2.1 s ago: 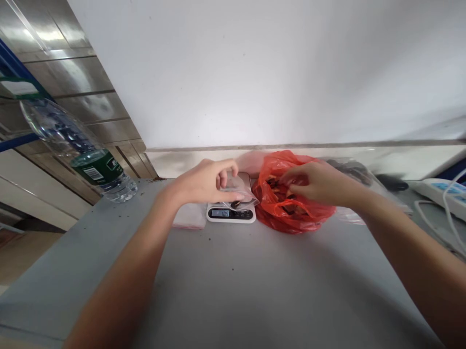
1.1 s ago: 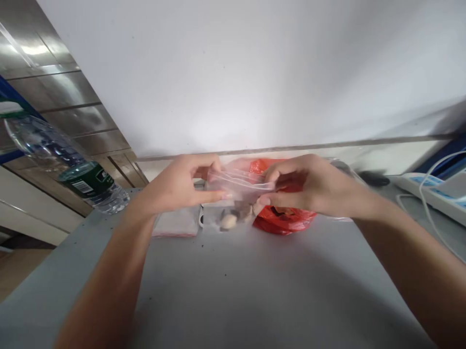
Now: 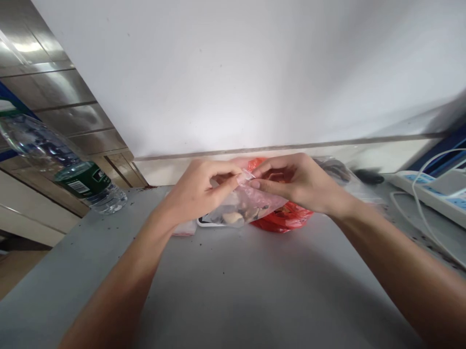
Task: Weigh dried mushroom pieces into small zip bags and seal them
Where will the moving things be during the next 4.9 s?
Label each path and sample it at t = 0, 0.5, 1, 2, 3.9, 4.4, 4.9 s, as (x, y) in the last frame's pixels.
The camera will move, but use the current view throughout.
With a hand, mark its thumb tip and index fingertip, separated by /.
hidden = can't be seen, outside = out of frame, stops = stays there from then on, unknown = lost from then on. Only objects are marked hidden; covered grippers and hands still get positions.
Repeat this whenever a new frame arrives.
clear zip bag with mushroom pieces: (244, 202) (241, 203) (243, 204) (236, 194) (346, 179) stops
clear zip bag with mushroom pieces: (185, 228) (185, 228) (185, 228) (185, 228) (185, 228) (171, 221) (171, 215)
left hand: (243, 177)/(247, 188) (241, 179)/(243, 196) (245, 176)/(232, 199) (227, 166)/(221, 186) (240, 195)/(234, 205) (186, 216)/(178, 210) (182, 210)/(173, 210)
right hand: (246, 189)/(250, 191) (237, 185)/(246, 196) (242, 192)/(257, 198) (266, 180)/(273, 186) (281, 188)/(276, 197) (237, 203)/(235, 204) unknown

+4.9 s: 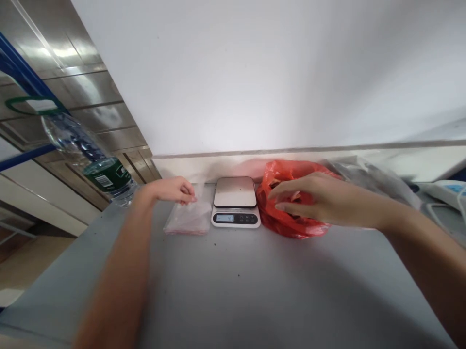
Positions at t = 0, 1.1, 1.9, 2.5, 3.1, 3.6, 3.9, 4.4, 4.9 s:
clear zip bag with mushroom pieces: (189, 212) (261, 195) (277, 193) (270, 184) (254, 190) (265, 193) (263, 191) (256, 193) (259, 195)
left hand: (199, 207)/(189, 207) (274, 202)/(254, 212) (286, 231)/(294, 155) (280, 210)/(269, 154) (268, 209)/(262, 165) (285, 221)/(279, 169) (281, 216)/(275, 170) (270, 215)/(263, 181) (270, 218)/(264, 182)

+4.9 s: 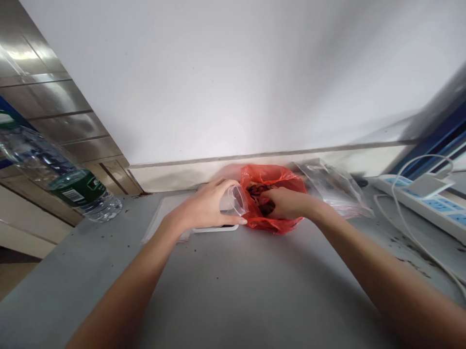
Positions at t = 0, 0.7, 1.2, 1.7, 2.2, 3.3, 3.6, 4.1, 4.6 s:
clear zip bag with mushroom pieces: (232, 201) (237, 200) (230, 194) (229, 194) (228, 194) (234, 199) (234, 199) (235, 200) (223, 187)
pale dried mushroom piece: hidden (272, 181) (245, 185) hidden hidden hidden hidden hidden hidden
large dark dried mushroom piece: hidden hidden hidden (258, 200) (259, 198) (265, 184) (248, 188) (231, 203) hidden
left hand: (244, 221)/(239, 187) (252, 219)/(242, 184) (255, 200)/(246, 172) unknown
right hand: (269, 215)/(267, 214) (262, 192)/(275, 194) (245, 179)/(235, 180) (257, 214)/(244, 204) (264, 205)/(260, 210) (268, 193)/(258, 193) (252, 203)/(243, 202) (245, 203)/(233, 197) (263, 203)/(255, 202)

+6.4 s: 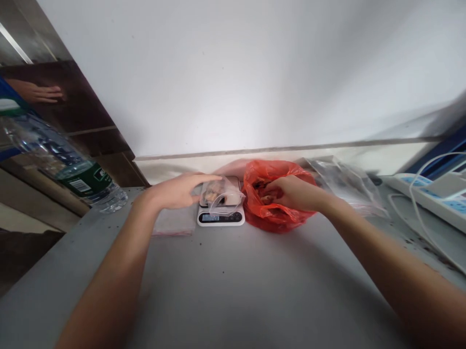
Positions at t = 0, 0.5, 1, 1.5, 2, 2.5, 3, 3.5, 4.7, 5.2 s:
small dark dried mushroom piece: hidden hidden (234, 198) (237, 192) (256, 187) (266, 186) (259, 186) (254, 186) (240, 199) hidden
left hand: (202, 195)/(224, 180) (210, 203)/(231, 180) unknown
right hand: (274, 201)/(267, 207) (259, 188)/(252, 192) (238, 188)/(237, 200) (240, 192)/(225, 195) (253, 190)/(255, 196) (276, 193)/(272, 197) (263, 189)/(262, 196) (258, 192)/(256, 200) (243, 200)/(243, 206) (280, 196)/(282, 198)

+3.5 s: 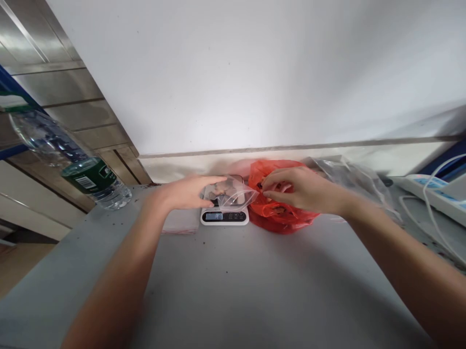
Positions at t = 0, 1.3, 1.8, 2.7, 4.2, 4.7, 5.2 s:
clear zip bag with mushroom pieces: (228, 193) (226, 192) (225, 192) (234, 186) (247, 192) (246, 199) (256, 207)
small dark dried mushroom piece: (260, 185) (246, 198) hidden hidden hidden hidden hidden
left hand: (214, 204)/(230, 178) (211, 200)/(228, 178) (207, 202)/(222, 178) (230, 186)/(232, 185) (235, 166)/(233, 173) (242, 173)/(239, 185) (257, 185)/(255, 196)
right hand: (264, 191)/(262, 200) (249, 200)/(248, 206) (286, 195)/(288, 198) (274, 188)/(268, 193) (278, 178)/(284, 176) (272, 192)/(279, 193) (260, 192)/(267, 201)

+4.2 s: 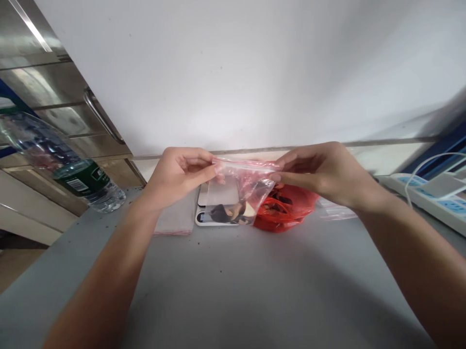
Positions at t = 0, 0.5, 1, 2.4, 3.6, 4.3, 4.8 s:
clear zip bag with mushroom pieces: (237, 192) (237, 200) (246, 208) (247, 201) (236, 201) (397, 128) (336, 180)
left hand: (226, 167)/(225, 174) (232, 174)/(230, 186) (247, 185)/(246, 196) (240, 180)/(241, 187) (233, 180)/(232, 186) (268, 180)/(268, 184) (279, 210)/(283, 206)
right hand: (267, 179)/(274, 177) (262, 192)/(268, 193) (250, 192)/(257, 200) (261, 184)/(261, 196) (262, 195)/(266, 198) (380, 134)/(354, 133) (321, 185)/(312, 165)

